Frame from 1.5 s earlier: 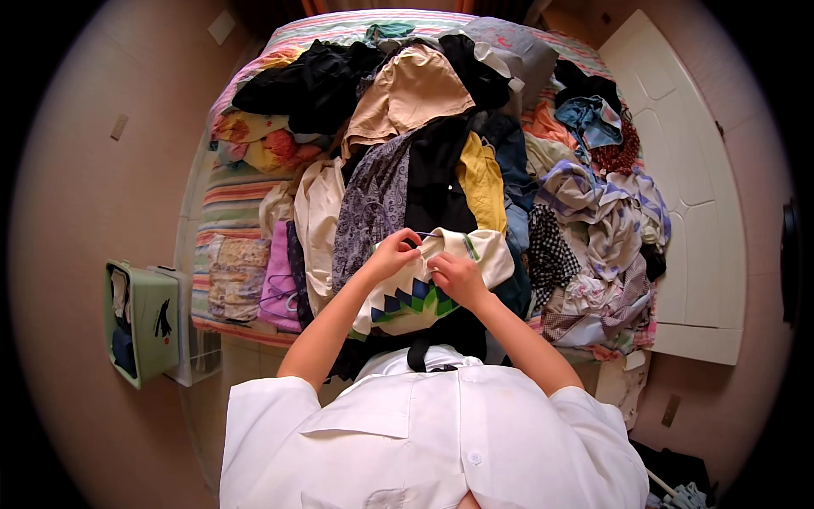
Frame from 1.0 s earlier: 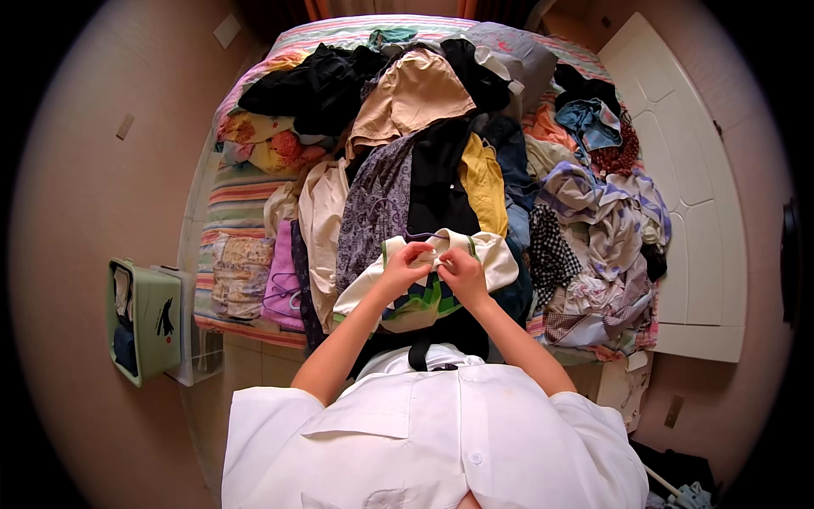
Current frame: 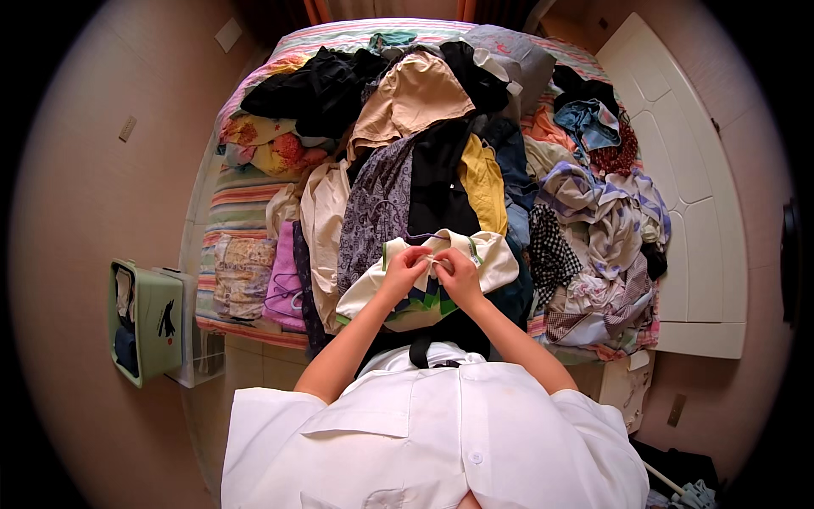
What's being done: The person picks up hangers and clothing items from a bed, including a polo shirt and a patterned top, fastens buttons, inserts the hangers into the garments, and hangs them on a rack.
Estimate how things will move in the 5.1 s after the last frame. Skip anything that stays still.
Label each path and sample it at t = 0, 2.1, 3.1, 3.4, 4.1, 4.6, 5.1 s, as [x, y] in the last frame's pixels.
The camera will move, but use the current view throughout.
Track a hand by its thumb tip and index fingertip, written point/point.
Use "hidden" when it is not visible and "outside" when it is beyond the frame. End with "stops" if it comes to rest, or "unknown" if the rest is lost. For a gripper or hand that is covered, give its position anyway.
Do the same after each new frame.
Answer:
left hand: [425, 262]/[430, 252] [425, 260]/[427, 256] [408, 267]/[409, 261] [401, 251]/[401, 247] [421, 251]/[426, 247] [427, 254]/[423, 247] [426, 256]/[426, 249]
right hand: [437, 265]/[439, 258] [435, 259]/[439, 255] [455, 255]/[453, 249] [464, 242]/[463, 238] [429, 258]/[431, 250] stops

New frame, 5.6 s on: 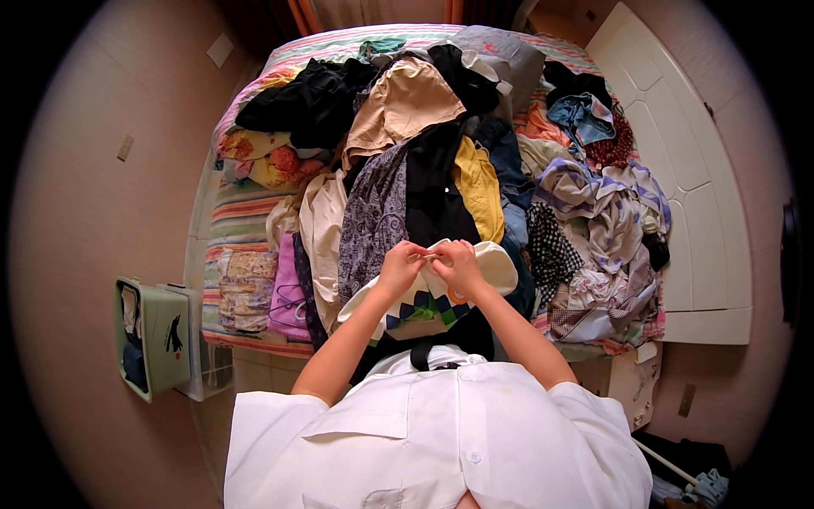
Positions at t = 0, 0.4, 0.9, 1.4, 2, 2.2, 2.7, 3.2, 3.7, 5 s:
cream polo shirt with green diamond pattern: [427, 296] [427, 297] [427, 297] [427, 297] [427, 294] [428, 295] [428, 295] [424, 303] [411, 269] [414, 269]
purple hanger: hidden hidden hidden hidden [411, 250] [415, 252] [414, 250] [422, 256] [395, 200] [451, 187]
left hand: [424, 260]/[425, 253] [423, 261]/[424, 254] [422, 266]/[423, 260] [426, 264]/[426, 260] [403, 271]/[406, 259] [401, 269]/[406, 260] [399, 255]/[405, 248] [417, 250]/[409, 249] [382, 183]/[383, 189] [374, 207]/[355, 212]
right hand: [434, 262]/[433, 257] [435, 259]/[433, 256] [431, 261]/[433, 261] [428, 270]/[431, 260] [449, 257]/[449, 252] [445, 266]/[446, 264] [441, 255]/[440, 247] [445, 276]/[448, 243] [472, 238]/[472, 231] [479, 203]/[479, 199]

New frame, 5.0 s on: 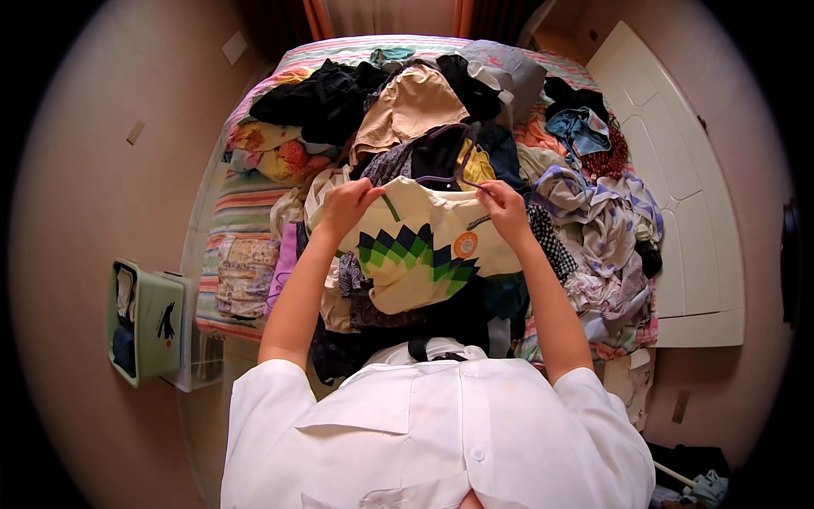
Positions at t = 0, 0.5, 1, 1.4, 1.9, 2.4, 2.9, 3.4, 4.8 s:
cream polo shirt with green diamond pattern: [417, 252] [428, 227] [449, 227] [444, 237] [444, 232] [466, 235] [517, 276] [506, 305] [457, 264]
purple hanger: [455, 178] [483, 159] [541, 172] [505, 176] [509, 171] [568, 198] [630, 308] [591, 315] [555, 246]
left hand: [383, 191]/[365, 195] [374, 229]/[351, 216] [347, 240]/[345, 250] [374, 268]/[371, 244] [377, 266]/[370, 259] [358, 294]/[357, 294] [418, 275]/[412, 256] [408, 274]/[409, 271] [359, 245]/[357, 239]
right hand: [481, 193]/[481, 191] [492, 182]/[490, 187] [545, 190]/[546, 191] [515, 194]/[515, 195] [519, 195]/[518, 197] [572, 222]/[568, 223] [616, 331]/[610, 328] [587, 329]/[581, 329] [557, 262]/[555, 263]

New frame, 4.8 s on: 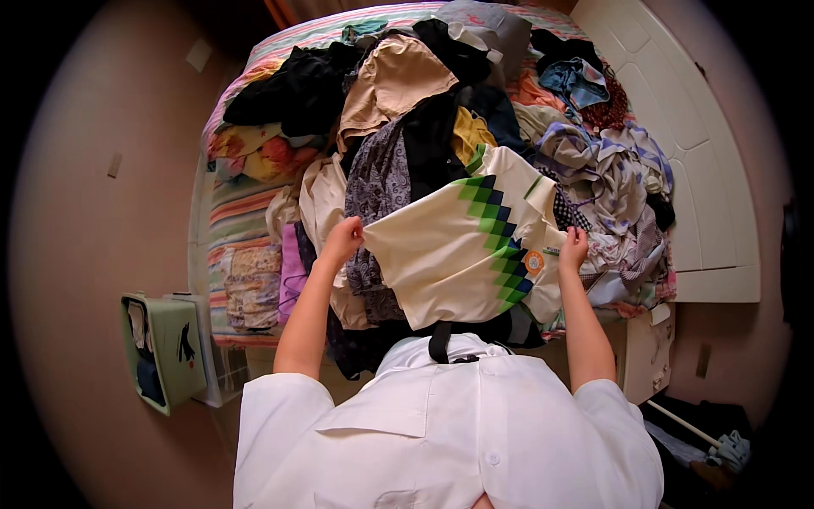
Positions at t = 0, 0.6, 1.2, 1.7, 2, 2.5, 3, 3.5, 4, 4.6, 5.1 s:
cream polo shirt with green diamond pattern: [468, 242] [474, 231] [470, 228] [511, 278] [576, 368] [581, 503] outside outside outside outside outside
purple hanger: [567, 210] [582, 211] [587, 211] [632, 290] [655, 425] outside outside outside hidden hidden hidden
left hand: [362, 237]/[359, 231] [375, 228]/[374, 232] [397, 291]/[393, 291] [568, 255]/[586, 220] [643, 378]/[648, 365] outside outside outside unknown
right hand: [572, 227]/[569, 227] [583, 229]/[578, 230] [589, 233]/[583, 233] [622, 312]/[618, 308] [638, 438]/[641, 433] outside outside outside unknown

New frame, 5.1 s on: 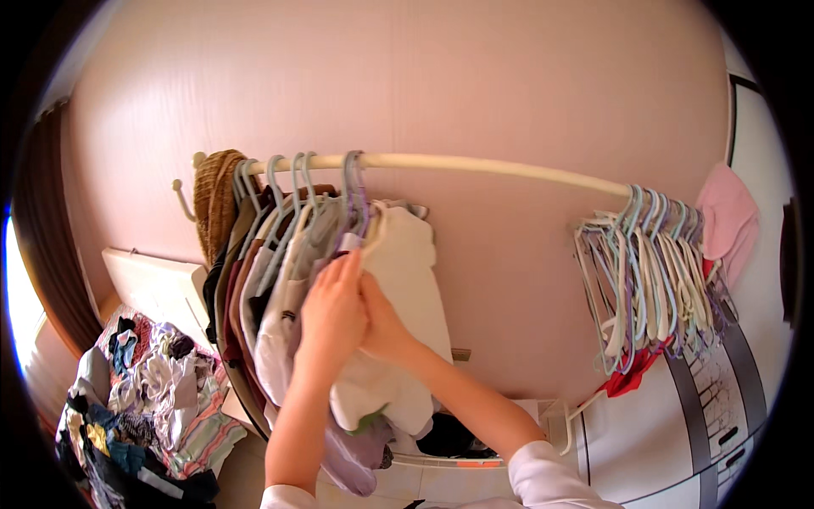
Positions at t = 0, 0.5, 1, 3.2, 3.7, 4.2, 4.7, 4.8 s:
cream polo shirt with green diamond pattern: [394, 312] [388, 331] [388, 331] [388, 331] hidden hidden hidden hidden
left hand: [352, 294]/[358, 252] [534, 363]/[533, 336] [612, 318]/[600, 316] unknown
right hand: [333, 323]/[347, 273] [531, 348]/[534, 324] [607, 350]/[616, 321] unknown

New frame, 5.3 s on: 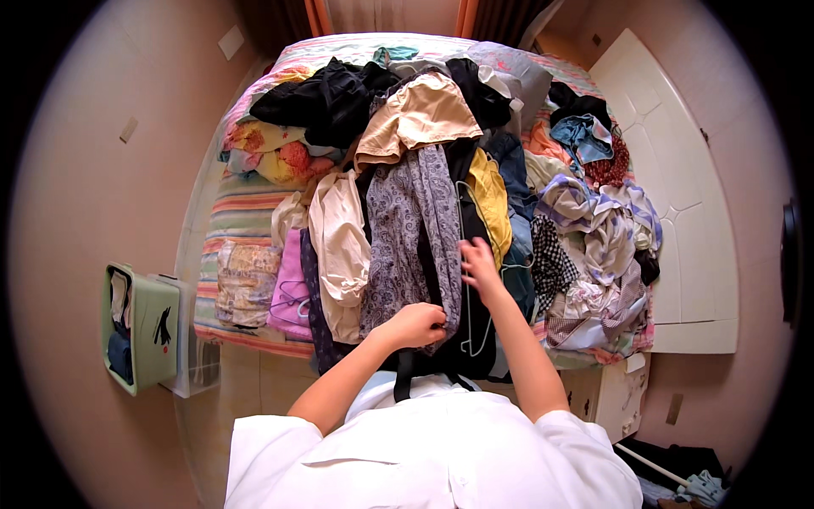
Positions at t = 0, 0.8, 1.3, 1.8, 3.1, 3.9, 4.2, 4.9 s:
pale green hanger: [486, 270] [486, 270] [486, 270] [486, 270] [491, 276] [484, 260] [468, 254] [469, 240]
beige shorts: [417, 117] [417, 117] [427, 214] [408, 260] [397, 285] [395, 277] [395, 274] [390, 283]
purple-gray patterned garment: [412, 242] [430, 285] [433, 196] stops
left hand: [441, 334]/[434, 328] [422, 272]/[428, 268] [412, 256]/[407, 251] [424, 269]/[415, 234] [412, 219]/[404, 227] [397, 210]/[389, 207] [423, 224]/[415, 218] [433, 221]/[418, 222]
right hand: [462, 248]/[469, 246] [453, 278]/[451, 274] [464, 244]/[462, 241] [460, 273]/[452, 272] [513, 277]/[518, 282] [513, 250]/[512, 263] [485, 239]/[487, 251] [454, 220]/[460, 213]

